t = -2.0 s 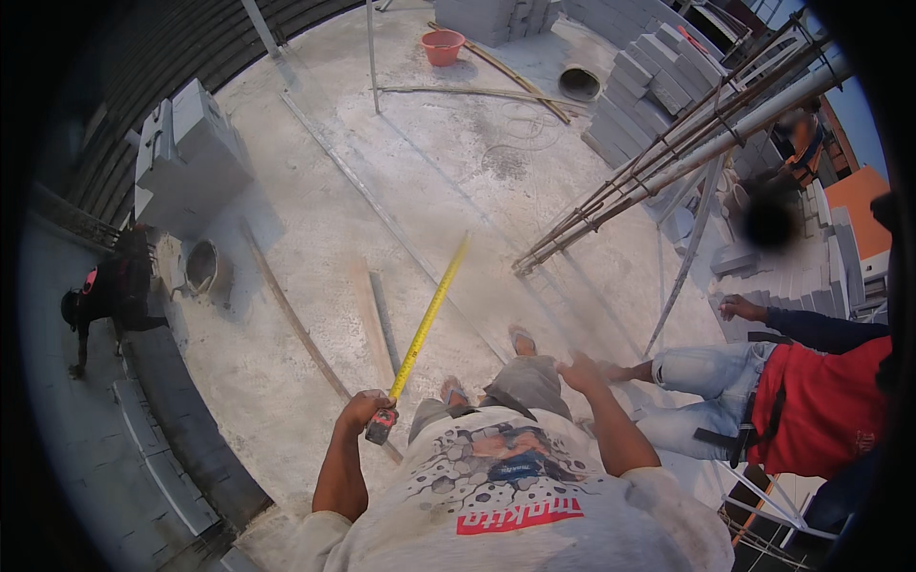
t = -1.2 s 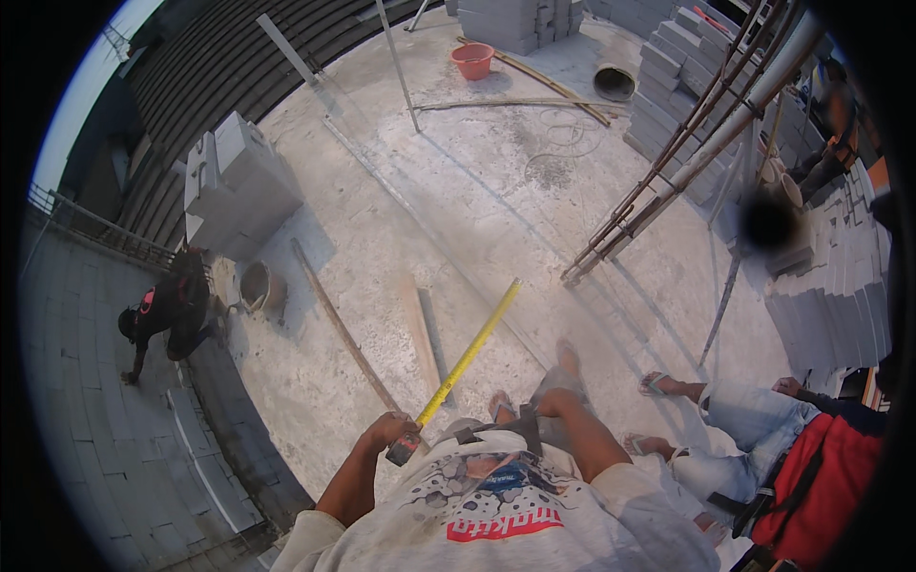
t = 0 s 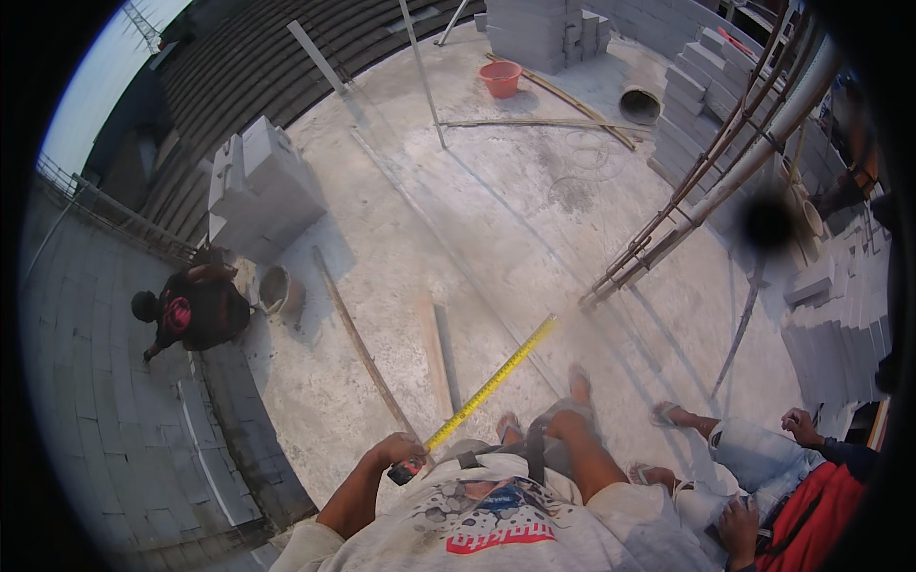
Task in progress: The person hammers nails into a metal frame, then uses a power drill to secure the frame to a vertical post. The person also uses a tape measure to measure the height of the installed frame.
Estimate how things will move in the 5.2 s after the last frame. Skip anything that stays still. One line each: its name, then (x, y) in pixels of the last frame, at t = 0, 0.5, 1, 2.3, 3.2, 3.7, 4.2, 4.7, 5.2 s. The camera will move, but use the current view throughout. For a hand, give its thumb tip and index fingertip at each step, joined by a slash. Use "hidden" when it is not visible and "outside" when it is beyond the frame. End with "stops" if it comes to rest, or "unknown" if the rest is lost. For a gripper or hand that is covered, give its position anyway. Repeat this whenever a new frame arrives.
red and black tape measure with yellow blade: (406, 469) (416, 470) (420, 466) (412, 468) (401, 418) (367, 303) (288, 228) (237, 165) (273, 110)
left hand: (425, 451)/(420, 457) (433, 453)/(429, 459) (440, 448)/(435, 454) (431, 451)/(429, 458) (417, 398)/(418, 405) (383, 287)/(382, 296) (312, 256)/(307, 261) (253, 197)/(250, 202) (279, 139)/(278, 145)
right hand: (555, 432)/(557, 427) (563, 425)/(563, 420) (567, 433)/(568, 429) (565, 424)/(567, 420) (473, 335)/(471, 339) (429, 224)/(429, 236) (450, 95)/(449, 106) (372, 80)/(372, 89) (382, 51)/(381, 56)

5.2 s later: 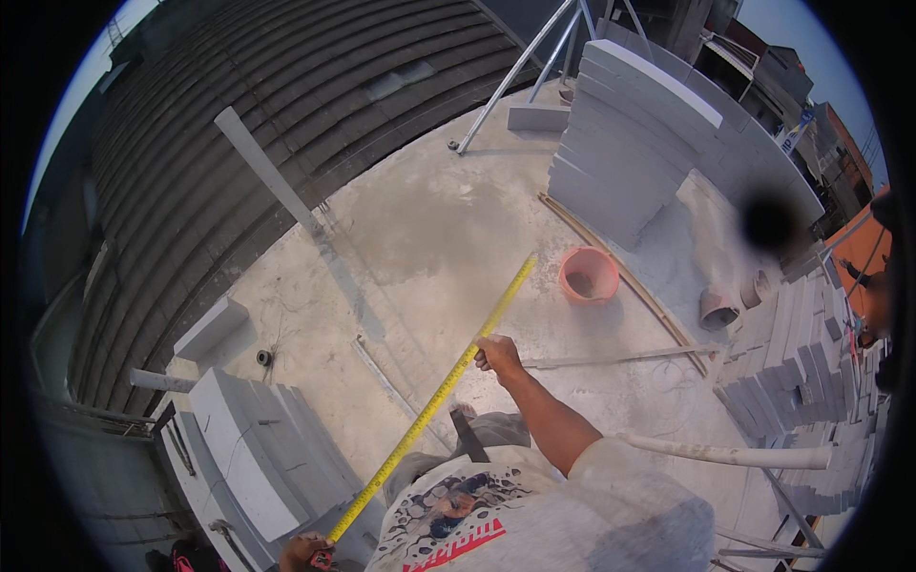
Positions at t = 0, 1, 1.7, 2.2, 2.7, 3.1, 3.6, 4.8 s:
red and black tape measure with yellow blade: (321, 558) (240, 218) (293, 171) (275, 173) (291, 182) (310, 179) (329, 187) (338, 211)
left hand: (325, 539)/(325, 543) (258, 246)/(255, 252) (308, 176)/(305, 181) (292, 184)/(289, 191) (307, 174)/(304, 179) (327, 170)/(324, 176) (345, 176)/(343, 182) (351, 202)/(349, 208)
right hand: (476, 337)/(475, 350) (463, 104)/(459, 113) (402, 123)/(399, 128) (394, 112)/(392, 116) (310, 239)/(314, 242) (314, 235)/(314, 243) (362, 229)/(361, 228) (377, 220)/(377, 219)

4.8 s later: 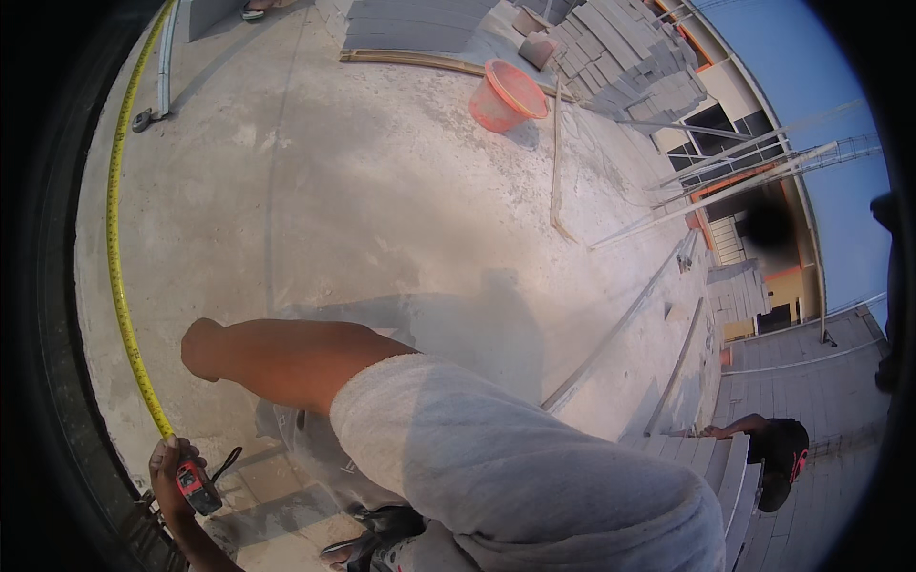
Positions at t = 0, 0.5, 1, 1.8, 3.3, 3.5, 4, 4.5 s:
red and black tape measure with yellow blade: (196, 486) (199, 484) (232, 493) (231, 476) (232, 494) (233, 495) (237, 499) (252, 509)
left hand: (168, 436)/(182, 447) (171, 435)/(182, 444) (206, 456)/(215, 460) (205, 441)/(214, 446) (206, 455)/(215, 462) (206, 455)/(214, 462) (210, 460)/(217, 465) (225, 474)/(233, 482)
right hand: (219, 370)/(213, 369) (230, 365)/(224, 366) (223, 364)/(224, 362) (225, 353)/(226, 351) (218, 354)/(213, 352) (213, 344)/(207, 344) (181, 125)/(185, 95) (244, 306)/(236, 304)

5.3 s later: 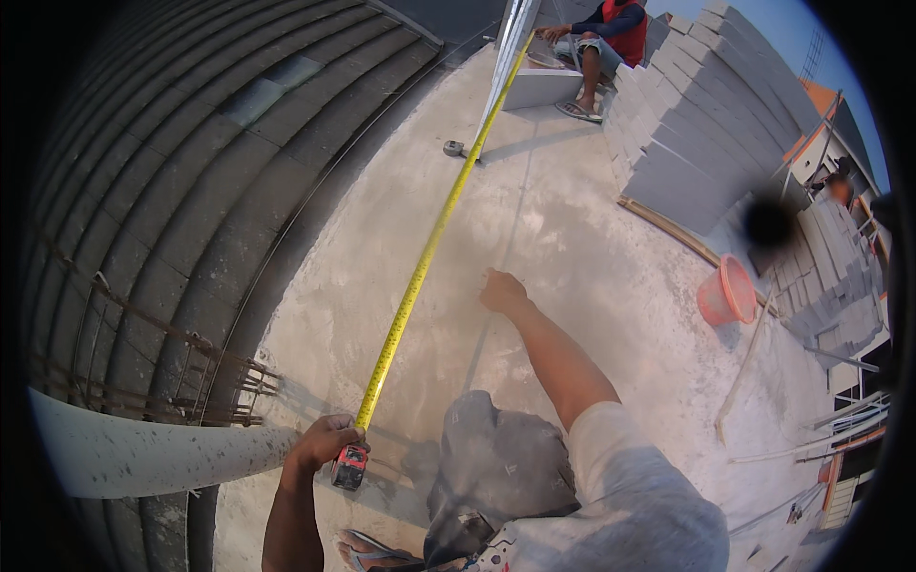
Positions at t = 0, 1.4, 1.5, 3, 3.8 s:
red and black tape measure with yellow blade: (349, 466) (352, 495) stops
left hand: (360, 434)/(361, 441) (367, 471)/(368, 477) (367, 471)/(368, 477) (369, 467)/(370, 474) (360, 467)/(352, 469)
right hand: (489, 291)/(487, 273) (529, 173)/(534, 155) (529, 172)/(533, 154) (511, 259)/(513, 252) (485, 335)/(485, 326)

